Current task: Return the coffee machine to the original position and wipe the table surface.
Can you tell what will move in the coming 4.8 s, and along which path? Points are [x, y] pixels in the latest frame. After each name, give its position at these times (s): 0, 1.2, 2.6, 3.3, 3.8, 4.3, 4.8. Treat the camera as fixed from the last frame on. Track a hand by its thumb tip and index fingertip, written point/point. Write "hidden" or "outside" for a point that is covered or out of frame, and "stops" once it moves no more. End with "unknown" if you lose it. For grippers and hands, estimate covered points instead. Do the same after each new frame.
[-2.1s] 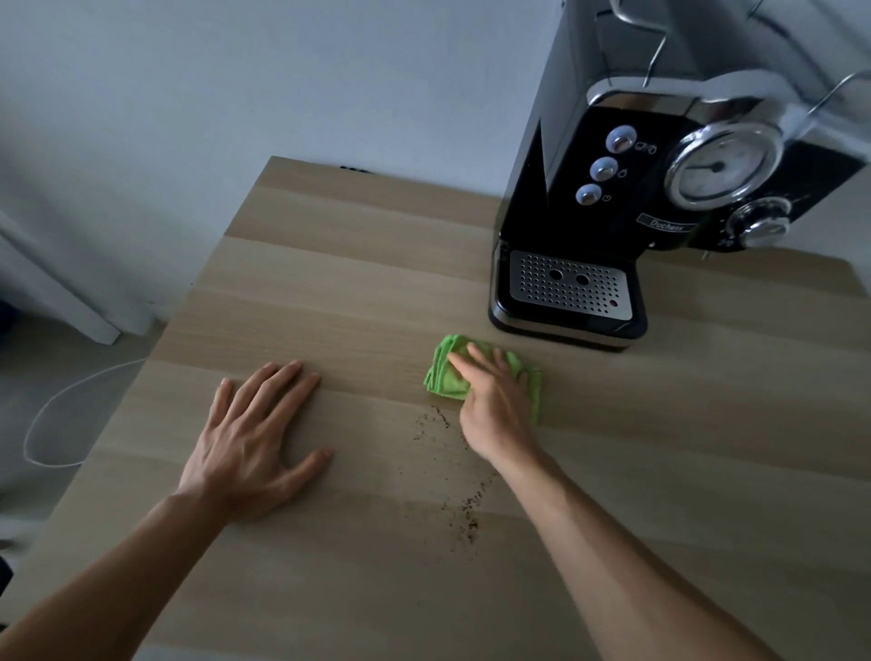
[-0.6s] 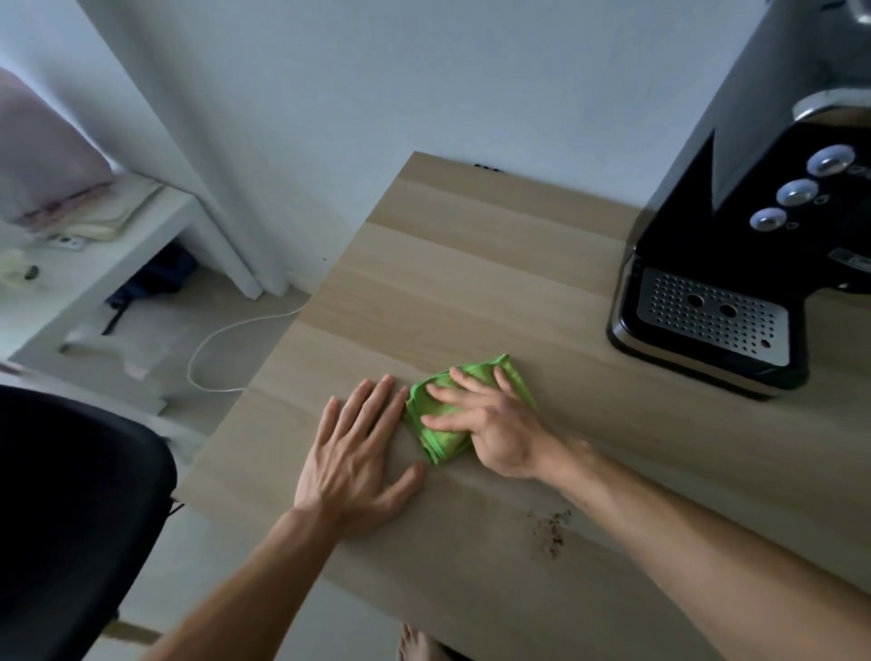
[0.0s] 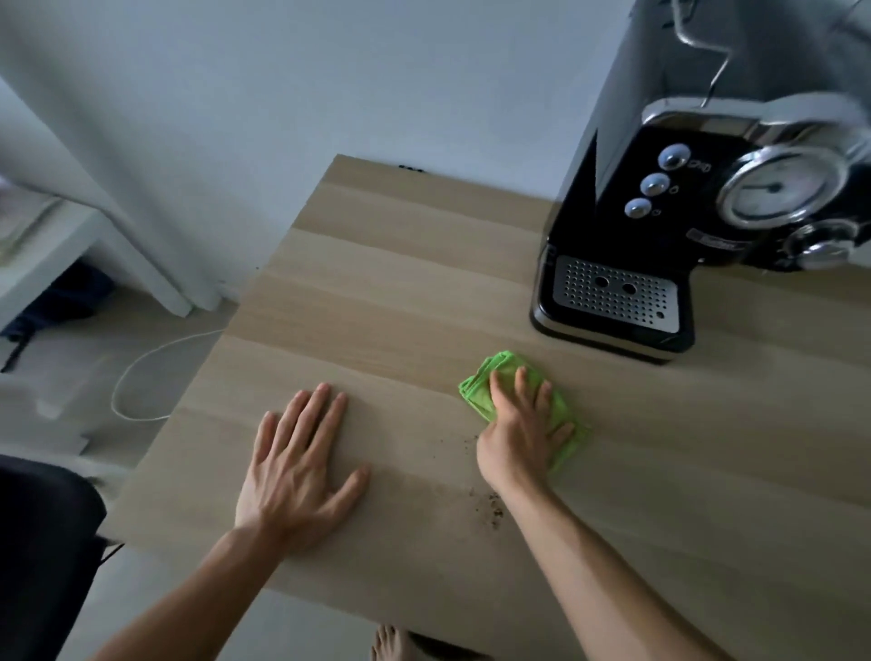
green cleaning cloth: [517, 406] [452, 476] [515, 537] [545, 572] [498, 629] [509, 598] [498, 620]
left hand: [365, 464]/[341, 394] [360, 472]/[340, 393] [350, 477]/[336, 403] [348, 474]/[335, 403] [349, 476]/[335, 404] [375, 527]/[363, 432] [413, 577]/[419, 475]
right hand: [503, 426]/[496, 365] [454, 496]/[402, 456] [544, 564]/[501, 505] [571, 596]/[540, 527] outside/[494, 595] [531, 628]/[501, 572] [524, 637]/[482, 598]

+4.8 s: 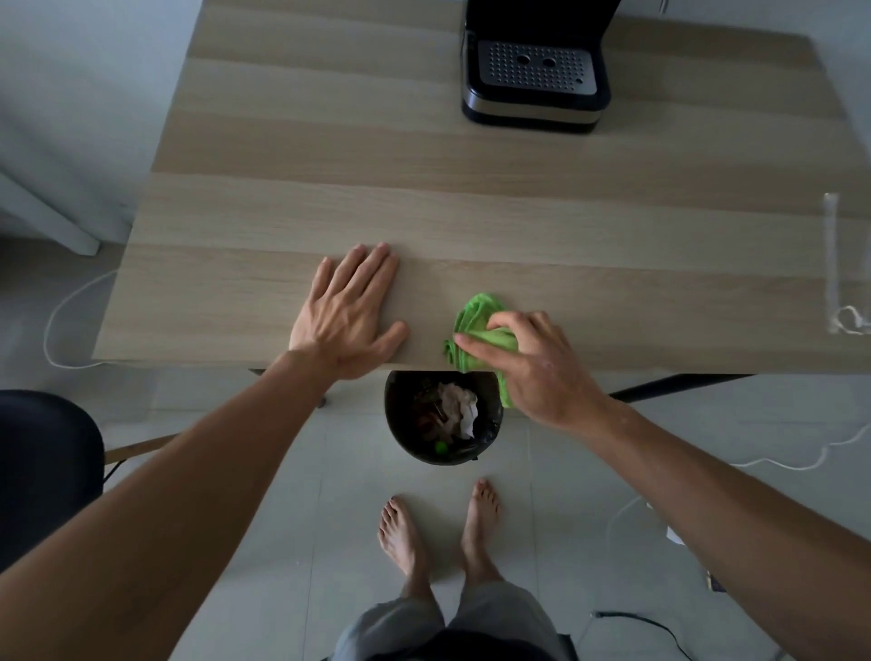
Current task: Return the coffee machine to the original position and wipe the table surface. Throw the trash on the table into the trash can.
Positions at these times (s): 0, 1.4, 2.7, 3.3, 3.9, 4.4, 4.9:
green cleaning cloth: [482, 341] [449, 295] [496, 305] [476, 314] [489, 312] [495, 295] [495, 295]
left hand: [405, 322]/[391, 253] [383, 305]/[387, 257] [485, 276]/[477, 293] [446, 279]/[426, 253] [489, 343]/[479, 255] [504, 330]/[487, 236] [721, 284]/[704, 185]
right hand: [504, 345]/[466, 330] [476, 318]/[431, 288] [540, 273]/[511, 261] [570, 313]/[590, 282] [544, 343]/[549, 267] [550, 328]/[562, 252] [790, 307]/[819, 242]

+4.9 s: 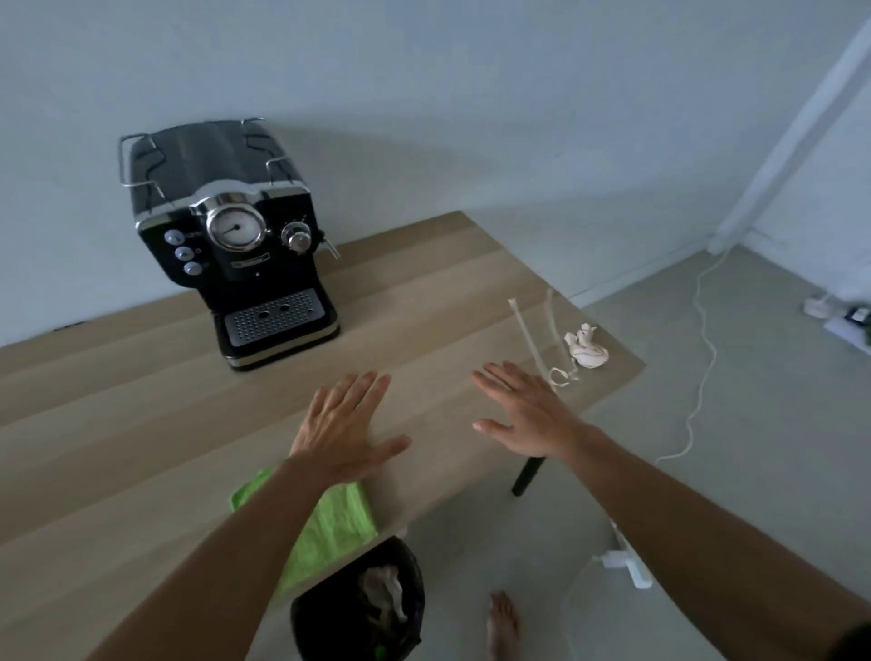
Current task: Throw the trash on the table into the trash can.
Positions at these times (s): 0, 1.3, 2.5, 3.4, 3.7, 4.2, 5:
clear plastic straw wrappers: [538, 337] [523, 346] outside outside [355, 632] [348, 597] hidden
crumpled white tissue: [587, 348] [573, 337] [250, 626] [370, 589] hidden hidden hidden
left hand: [410, 437]/[385, 367] [528, 334]/[518, 349] outside outside [345, 654]/[349, 644] [341, 612]/[342, 609] [301, 636]/[274, 636]
right hand: [471, 419]/[472, 365] [580, 339]/[569, 335] [249, 635]/[226, 625] [372, 592]/[358, 578] [375, 582]/[361, 552] [378, 577]/[366, 550] [334, 623]/[323, 584]

